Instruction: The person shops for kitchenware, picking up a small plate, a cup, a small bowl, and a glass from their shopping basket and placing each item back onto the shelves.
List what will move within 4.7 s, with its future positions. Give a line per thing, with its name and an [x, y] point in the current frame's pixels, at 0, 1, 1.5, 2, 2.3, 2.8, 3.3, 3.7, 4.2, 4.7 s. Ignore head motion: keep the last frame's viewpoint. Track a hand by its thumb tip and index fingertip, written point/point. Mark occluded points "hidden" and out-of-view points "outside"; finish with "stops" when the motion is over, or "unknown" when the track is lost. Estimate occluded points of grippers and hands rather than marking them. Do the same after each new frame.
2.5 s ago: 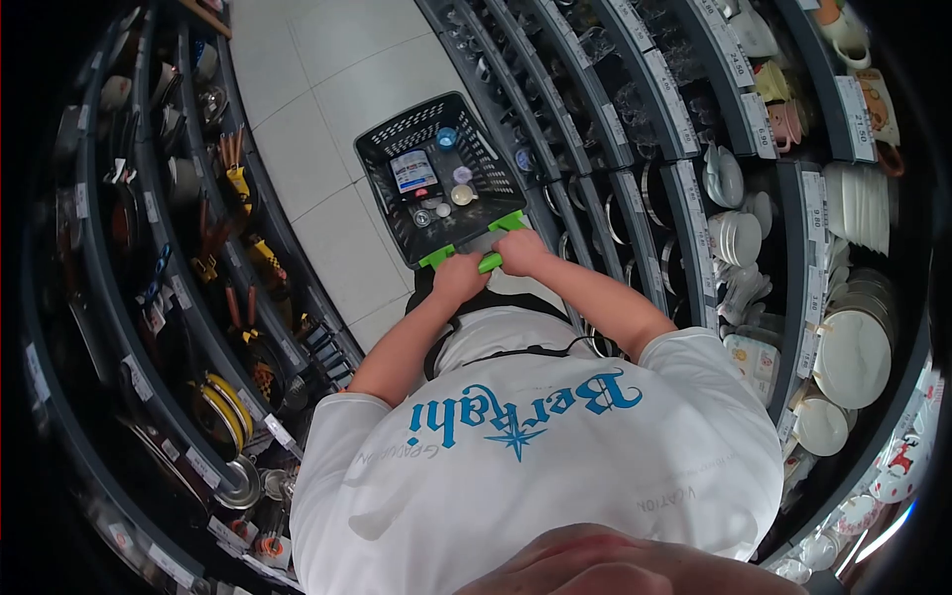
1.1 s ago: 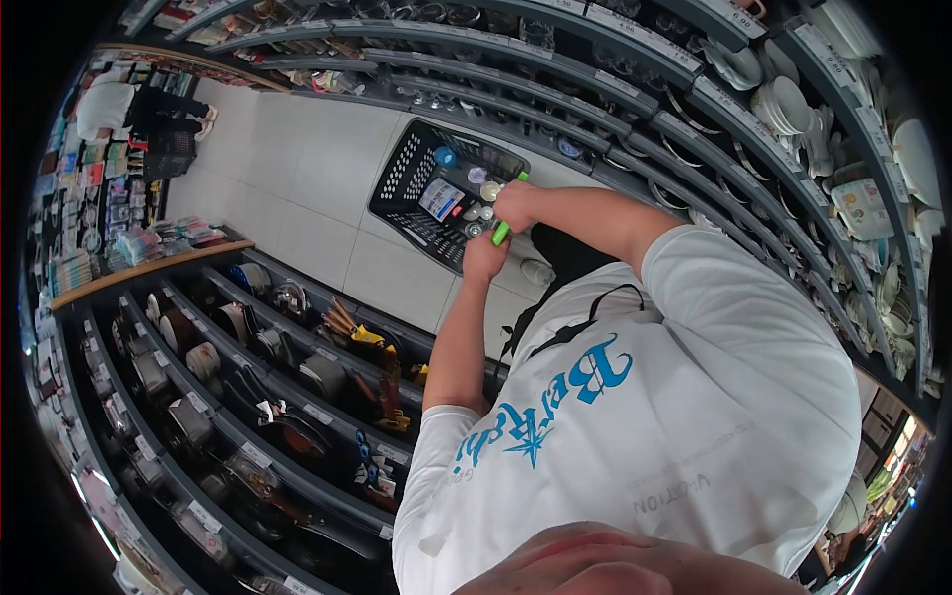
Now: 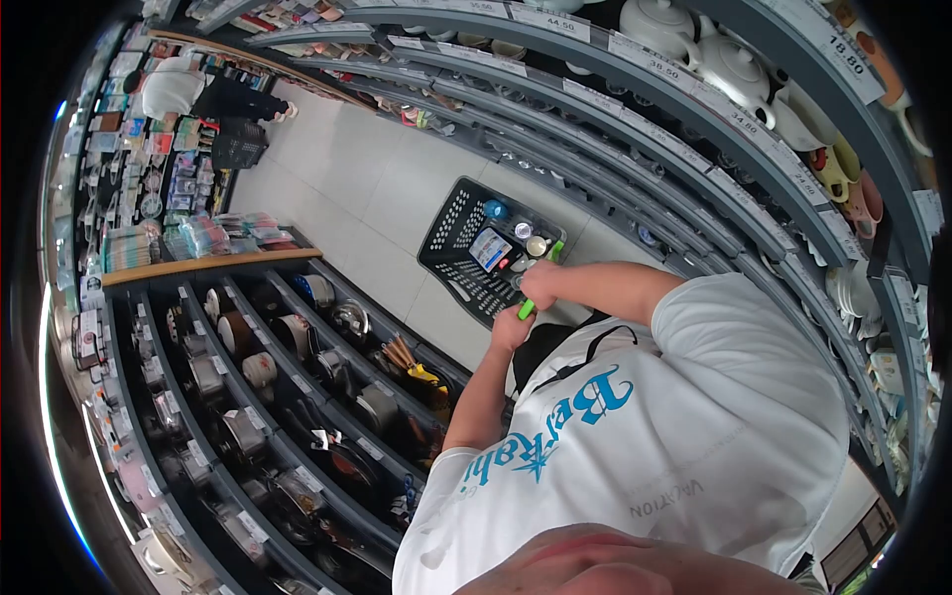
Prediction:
dark shopping basket with green handle: [489, 250] [450, 229] stops
left hand: [535, 313]/[528, 313] [480, 282]/[477, 281] [478, 272]/[475, 271] [480, 271]/[477, 268] [481, 271]/[478, 267] [477, 282]/[474, 281] [482, 274]/[481, 271] [484, 271]/[484, 269] [484, 274]/[484, 273] [484, 280]/[483, 277]
right hand: [542, 304]/[544, 295] [490, 271]/[490, 267] [486, 258]/[486, 256] [489, 252]/[492, 251] [491, 258]/[483, 245] [499, 273]/[481, 241] [507, 273]/[484, 236] [509, 274]/[488, 233] [498, 260]/[487, 233] [481, 240]/[486, 234]

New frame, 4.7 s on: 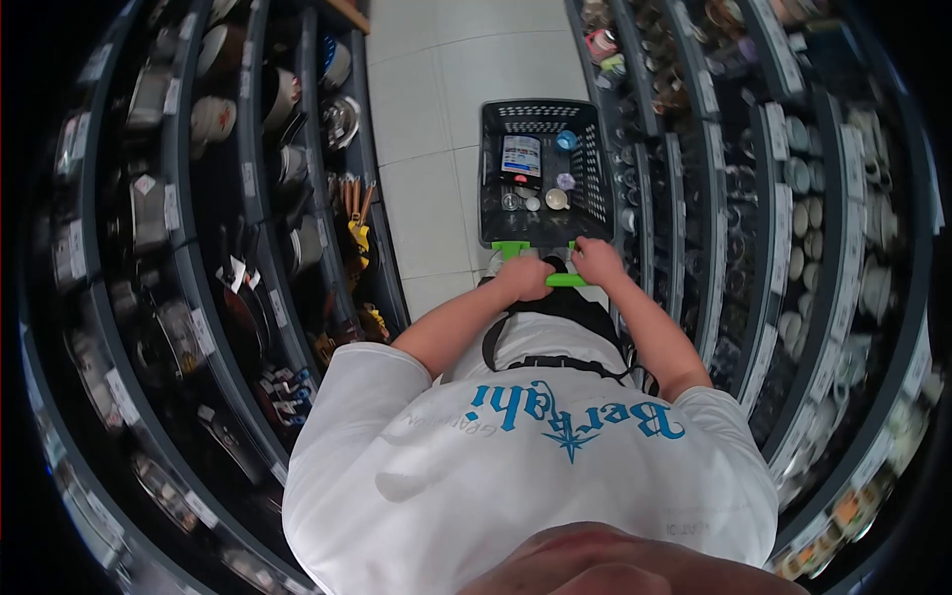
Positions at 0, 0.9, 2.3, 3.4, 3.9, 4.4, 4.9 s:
dark shopping basket with green handle: [543, 176] [542, 189] [536, 196] [541, 176] [542, 166] stops
small white ceramic cup: [533, 204] [533, 204] [528, 207] [534, 204] [552, 192] [512, 243] [514, 256]
left hand: [548, 288]/[545, 280] [559, 305]/[551, 296] [548, 300]/[569, 291] [560, 262]/[565, 247] [525, 248]/[525, 243] [500, 226]/[527, 228] [497, 228]/[535, 244]
right hand: [577, 253]/[582, 250] [538, 224]/[541, 223] [527, 216]/[525, 210] [540, 214]/[532, 208] [554, 207]/[546, 198] [518, 270]/[505, 256] [509, 293]/[519, 273]

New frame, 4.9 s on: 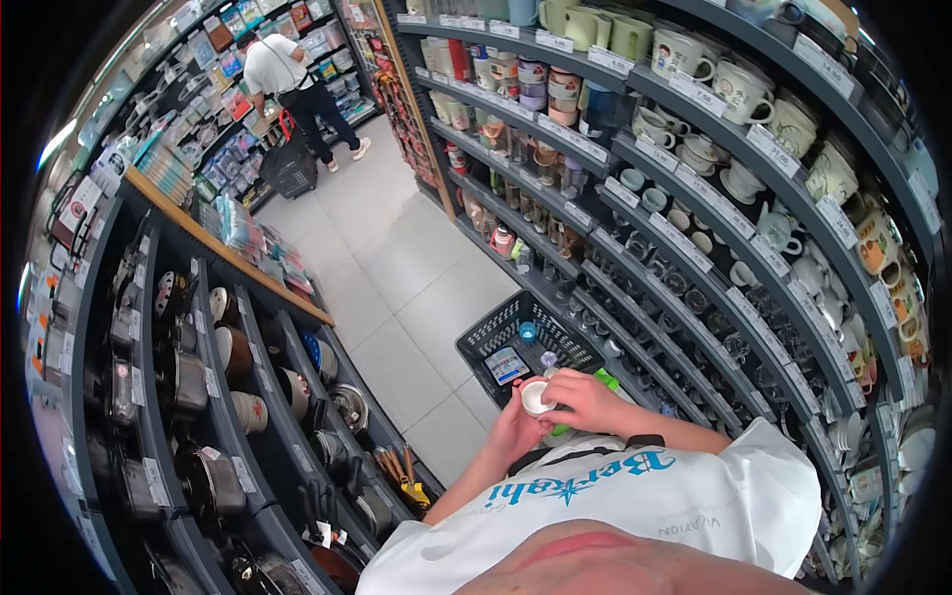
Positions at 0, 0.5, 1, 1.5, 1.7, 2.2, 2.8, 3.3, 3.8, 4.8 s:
small white ceramic cup: [537, 397] [629, 392] [720, 387] [778, 428] [781, 439] [798, 446] [816, 447] [821, 452] [807, 439] [798, 438]
left hand: [515, 386]/[544, 381] [609, 371]/[635, 374] [705, 360]/[730, 370] [772, 414]/[778, 413] [779, 429]/[772, 425] [799, 431]/[798, 436] [818, 456]/[813, 429] [809, 472]/[820, 439] [807, 413]/[808, 432] [797, 432]/[796, 424]
right hand: [549, 417]/[545, 400] [636, 410]/[637, 406] [723, 409]/[748, 382] [764, 441]/[785, 418] [766, 452]/[787, 429] [783, 457]/[807, 434] [805, 459]/[830, 444] [803, 467]/[831, 451] [798, 450]/[824, 428] [791, 453]/[813, 437]

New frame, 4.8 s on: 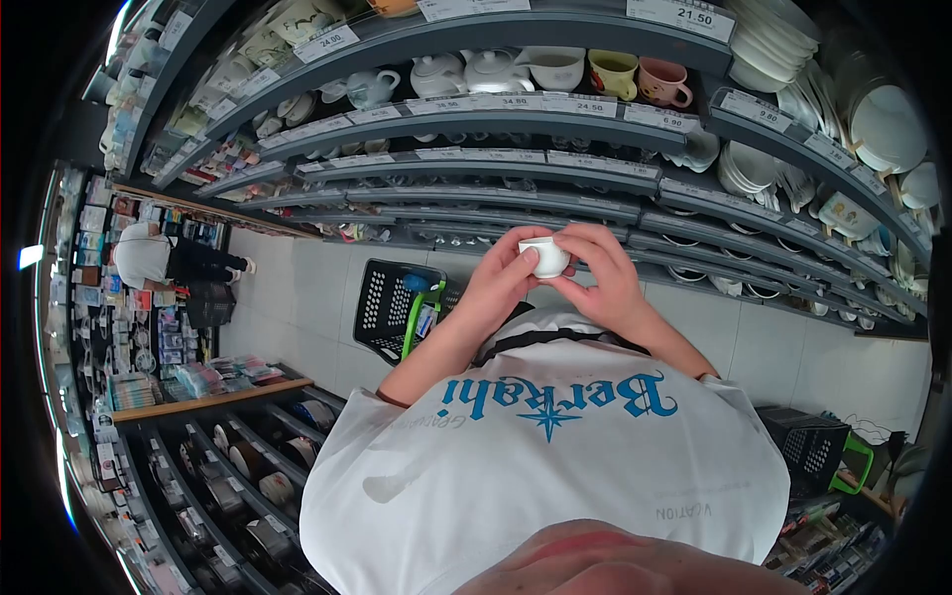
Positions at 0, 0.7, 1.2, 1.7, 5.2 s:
small white ceramic cup: [544, 256] [473, 245] [400, 219] [388, 153] hidden
left hand: [534, 252]/[548, 234] [473, 262]/[471, 224] [404, 244]/[394, 206] [268, 287]/[266, 275] [100, 347]/[84, 367]
right hand: [556, 279]/[562, 243] [492, 264]/[487, 252] [419, 241]/[411, 231] [400, 171]/[396, 162] [456, 234]/[450, 220]

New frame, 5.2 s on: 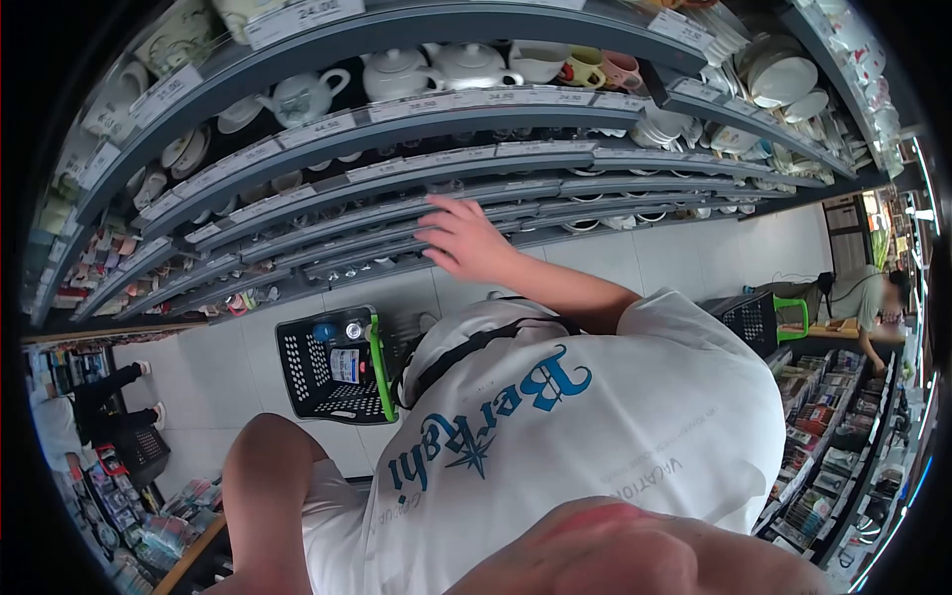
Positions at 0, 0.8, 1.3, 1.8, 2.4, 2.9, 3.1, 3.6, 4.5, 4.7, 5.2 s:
dark shopping basket with green handle: [338, 366] [338, 366] [338, 366] [338, 366] [336, 387] [335, 412] [332, 428] [326, 416] [322, 391] [325, 389] [328, 386]
right hand: [434, 253]/[425, 239] [549, 310]/[549, 306] [548, 315]/[550, 312] [524, 337]/[526, 336] [514, 382]/[519, 372] [500, 382]/[505, 374] [493, 381]/[500, 373] [475, 391]/[481, 379] [381, 380]/[385, 373] [399, 370]/[399, 364] [402, 366]/[402, 357]

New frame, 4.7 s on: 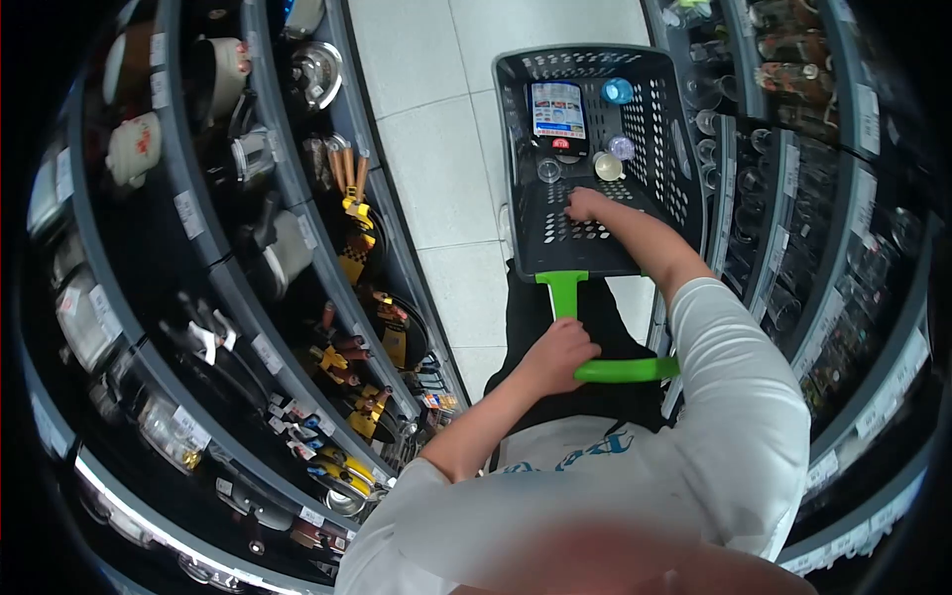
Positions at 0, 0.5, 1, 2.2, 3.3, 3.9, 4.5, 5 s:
clear glass mug: [549, 171] [549, 171] [548, 170] [564, 193] [634, 275] [667, 460] [710, 491] [747, 477]
left hand: [592, 366]/[597, 354] [601, 372]/[597, 365] [580, 382]/[587, 367] [584, 408]/[594, 384] [490, 481]/[492, 466] [521, 449]/[511, 427] [568, 477]/[565, 461] [601, 491]/[598, 479]
right hand: [563, 211]/[568, 205] [556, 195]/[564, 188] [556, 190]/[562, 183] [568, 212]/[573, 211] [628, 291]/[619, 288] [645, 449]/[638, 443] [689, 476]/[688, 468] [731, 466]/[732, 459]

